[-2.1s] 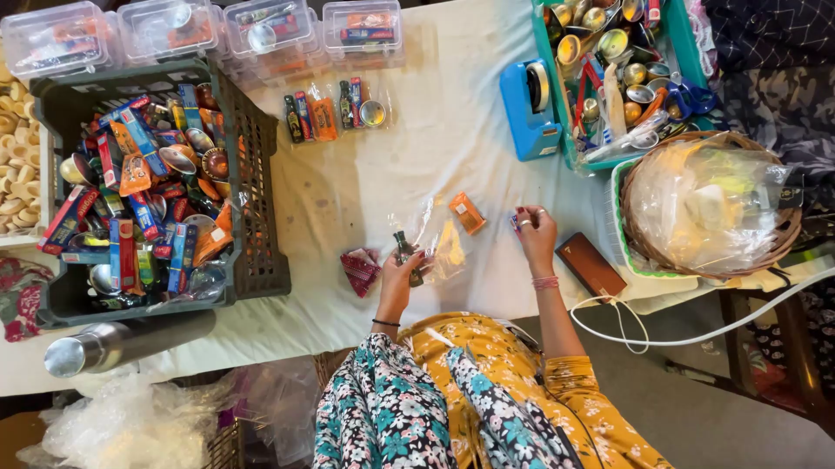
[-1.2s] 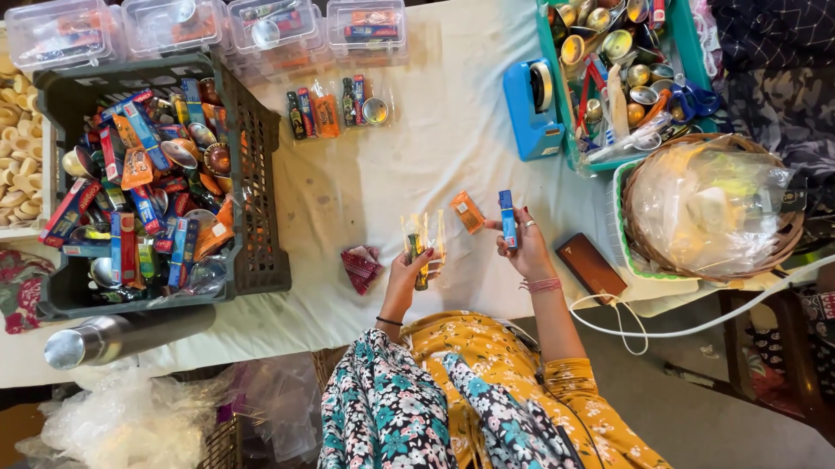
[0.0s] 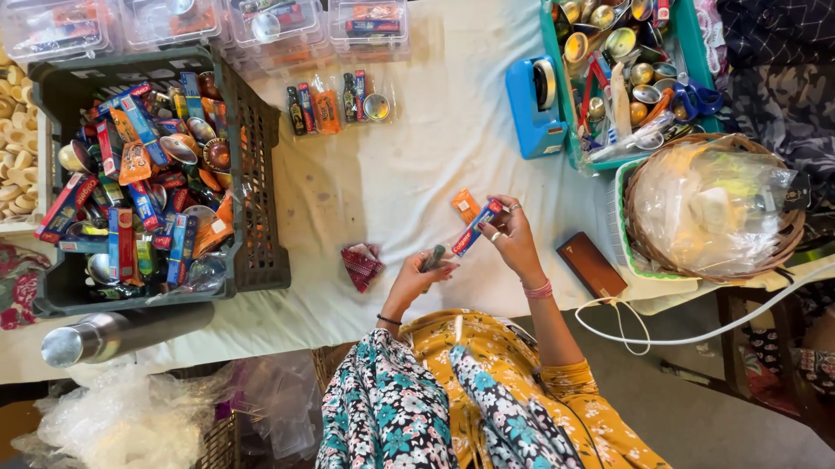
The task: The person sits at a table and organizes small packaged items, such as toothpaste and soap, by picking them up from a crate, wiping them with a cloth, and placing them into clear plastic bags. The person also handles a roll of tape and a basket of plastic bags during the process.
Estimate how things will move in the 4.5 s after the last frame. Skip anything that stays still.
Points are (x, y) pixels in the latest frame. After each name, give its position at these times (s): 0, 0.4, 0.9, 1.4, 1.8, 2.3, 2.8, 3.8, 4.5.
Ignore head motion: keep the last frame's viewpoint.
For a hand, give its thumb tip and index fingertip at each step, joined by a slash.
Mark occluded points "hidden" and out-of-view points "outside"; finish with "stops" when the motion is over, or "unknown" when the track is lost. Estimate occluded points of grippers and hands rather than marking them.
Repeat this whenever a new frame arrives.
small dark bottle: (432, 261) (437, 269) (432, 270) (430, 283) (427, 268) (416, 266) (418, 267) (418, 265) (426, 264)
blue and red toothpaste box: (476, 228) (470, 237) (454, 249) (445, 283) (440, 267) (427, 263) (428, 263) (429, 264) (439, 267)
orange sachet: (467, 207) (467, 207) (467, 207) (467, 207) (467, 207) (467, 207) (476, 214) (509, 205) (476, 234)
left hand: (446, 270)/(451, 256) (452, 273)/(459, 268) (445, 268)/(452, 258) (445, 265)/(452, 257) (443, 261)/(442, 249) (431, 256)/(429, 243) (432, 257)/(431, 247) (432, 258)/(431, 245) (443, 269)/(444, 252)
right hand: (482, 226)/(491, 198) (473, 233)/(485, 204) (461, 237)/(464, 224) (454, 253)/(446, 248) (474, 226)/(477, 211) (476, 235)/(491, 204) (472, 240)/(475, 218) (518, 206)/(518, 200) (484, 230)/(479, 222)

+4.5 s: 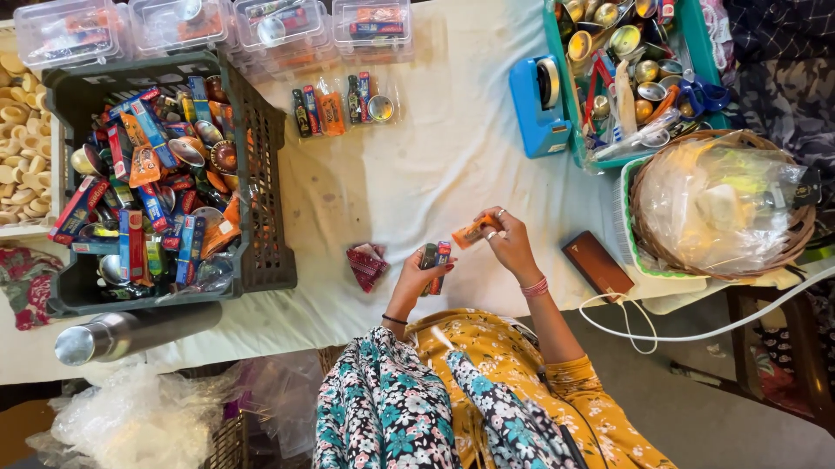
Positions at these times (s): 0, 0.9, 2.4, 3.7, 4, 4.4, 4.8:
clear plastic bag: (440, 262) (437, 247) (449, 204) (431, 205) (431, 209) (436, 209) (441, 201)
small dark bottle: (428, 263) (420, 247) (429, 216) (412, 213) (414, 214) (419, 219) (423, 209)
blue and red toothpaste box: (441, 266) (435, 251) (441, 206) (425, 209) (427, 211) (431, 213) (434, 204)
orange sachet: (475, 232) (454, 243) (471, 206) (449, 210) (446, 213) (448, 213) (453, 208)
left hand: (445, 268)/(446, 251) (439, 251)/(437, 238) (406, 187)/(426, 177) (388, 190)/(393, 187) (393, 191)/(397, 188) (406, 198)/(406, 193) (422, 209)/(417, 204)
right hand: (484, 228)/(479, 220) (456, 235)/(453, 223) (471, 183)/(473, 183) (465, 184)/(440, 170) (461, 184)/(440, 173) (463, 189)/(447, 173) (469, 177)/(462, 169)

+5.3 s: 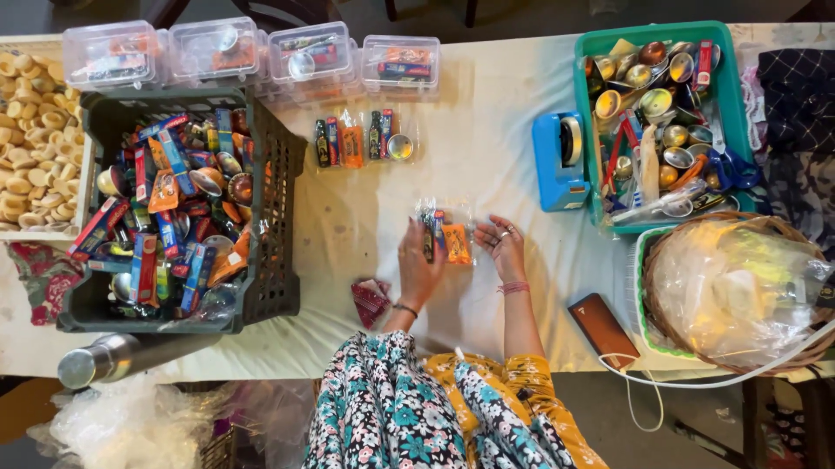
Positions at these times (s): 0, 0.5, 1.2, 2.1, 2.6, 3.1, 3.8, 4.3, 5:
clear plastic bag: (446, 237) (456, 198) (457, 143) (450, 141) stops
small dark bottle: (427, 238) (438, 194) (439, 137) (432, 143) stops
blue and red toothpaste box: (440, 236) (453, 195) (452, 137) (445, 142) stops
orange sachet: (457, 244) (470, 205) (470, 151) (463, 151) stops
left hand: (441, 246)/(418, 221) (472, 229)/(469, 201) (472, 179)/(465, 144) (455, 312)/(449, 284) (407, 325)/(408, 316) (230, 285)/(223, 272) (228, 243)/(200, 241) (225, 203)/(195, 202) (233, 198)/(204, 192)
right hand: (499, 225)/(491, 217) (503, 226)/(497, 218) (505, 231)/(500, 224) (474, 256)/(474, 254) (479, 254)/(478, 252) (485, 253)/(481, 252) stops

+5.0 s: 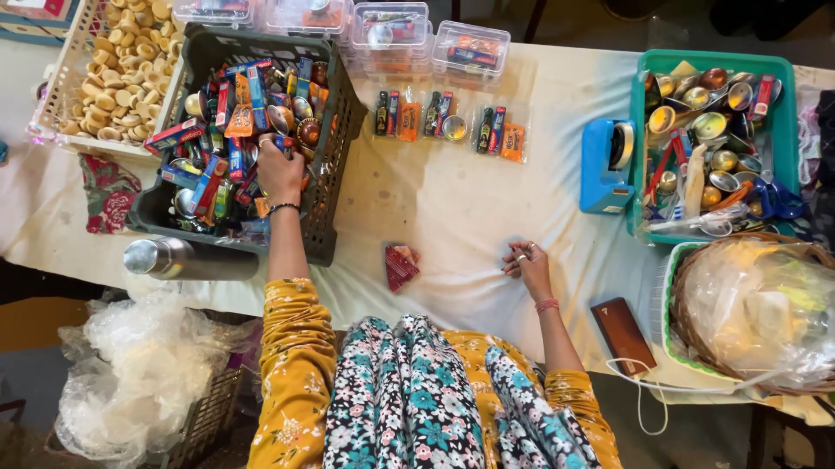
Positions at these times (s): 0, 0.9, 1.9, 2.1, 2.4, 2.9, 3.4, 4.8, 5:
small maroon patterned cloth: (401, 266) (401, 266) (401, 266) (401, 266) (401, 266) (423, 269) (445, 272) (536, 255) (544, 259)
blue and red toothpaste box: hidden (459, 265) (456, 263) (454, 259) (453, 253) (411, 246) (439, 230) stops
small dark bottle: hidden (480, 278) (486, 262) (475, 260) (475, 261) (428, 249) (450, 223) stops
orange sachet: (262, 206) (490, 256) (487, 246) (492, 248) (498, 245) (508, 247) (522, 249) (522, 249) (508, 247)
left hand: (296, 149)/(272, 139) (474, 250)/(469, 238) (433, 277)/(424, 250) (463, 299)/(467, 269) (481, 287)/(487, 260) (422, 263)/(413, 245) (438, 279)/(440, 270) (527, 453)/(659, 426) (528, 235)/(533, 206)
right hand: (516, 247)/(511, 245) (514, 255)/(509, 251) (472, 266)/(481, 242) (473, 270)/(470, 244) (492, 262)/(488, 241) (500, 262)/(496, 242) (470, 265)/(467, 256) (549, 235)/(537, 232) (562, 245)/(548, 238)

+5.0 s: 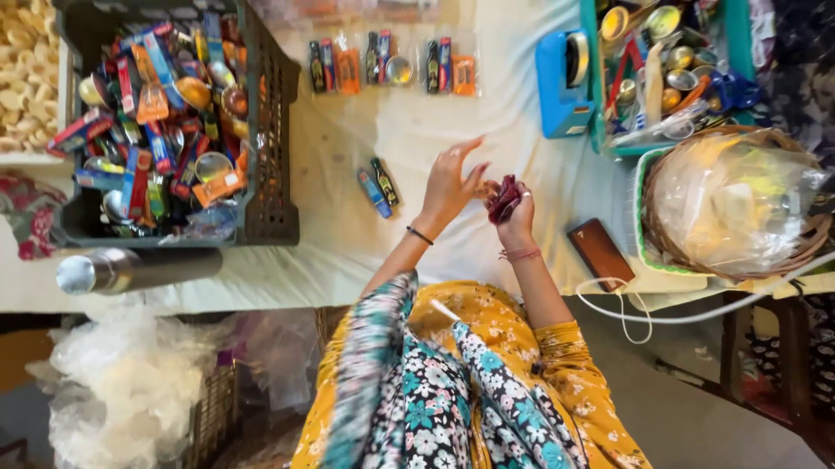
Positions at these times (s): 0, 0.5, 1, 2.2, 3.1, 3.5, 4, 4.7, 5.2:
small maroon patterned cloth: (504, 199) (486, 195) (438, 175) (424, 179) (415, 204) (415, 191) (433, 175) (431, 195) (463, 192)
orange sachet: (462, 194) (451, 195) (430, 203) (415, 210) (437, 186) (429, 184) (421, 203) (420, 191) (419, 195)
left hand: (482, 178)/(481, 146) (441, 196)/(445, 192) (408, 192)/(437, 182) (384, 189)/(430, 179) (391, 182)/(436, 169) (386, 183)/(429, 167) (391, 183)/(428, 169) (390, 178)/(430, 162) (389, 183)/(421, 166)
right hand: (521, 182)/(506, 177) (506, 185)/(500, 176) (428, 210)/(436, 175) (424, 214)/(424, 183) (416, 231)/(415, 207) (424, 214)/(412, 199) (442, 205)/(436, 183) (434, 215)/(429, 206) (494, 182)/(472, 171)

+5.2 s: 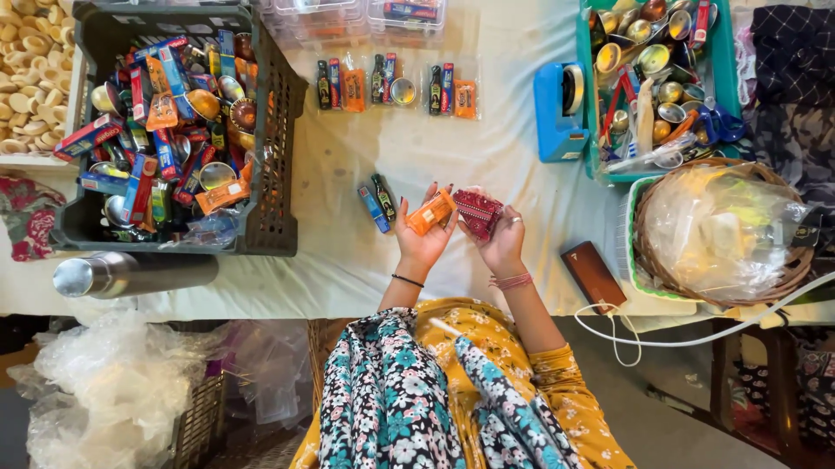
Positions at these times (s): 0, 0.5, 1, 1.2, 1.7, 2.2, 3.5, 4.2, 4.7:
small maroon patterned cloth: (478, 214) (450, 201) (455, 196) (456, 198) (476, 208) (477, 209) (422, 226) (436, 212) (440, 229)
orange sachet: (431, 212) (430, 220) (435, 217) (436, 223) (451, 219) (452, 227) (417, 202) (426, 211) (418, 217)
left hand: (401, 198)/(434, 183) (424, 204)/(441, 194) (423, 202)/(443, 195) (432, 206)/(445, 201) (444, 213)/(455, 204) (449, 218)/(448, 209) (387, 203)/(434, 195) (406, 202)/(440, 192) (409, 208)/(422, 204)
right hand: (506, 204)/(484, 191) (449, 223)/(442, 206) (460, 220)/(455, 205) (450, 219)/(443, 207) (474, 206)/(470, 199) (478, 204)/(469, 208) (425, 244)/(422, 218) (439, 226)/(436, 204) (447, 224)/(440, 220)

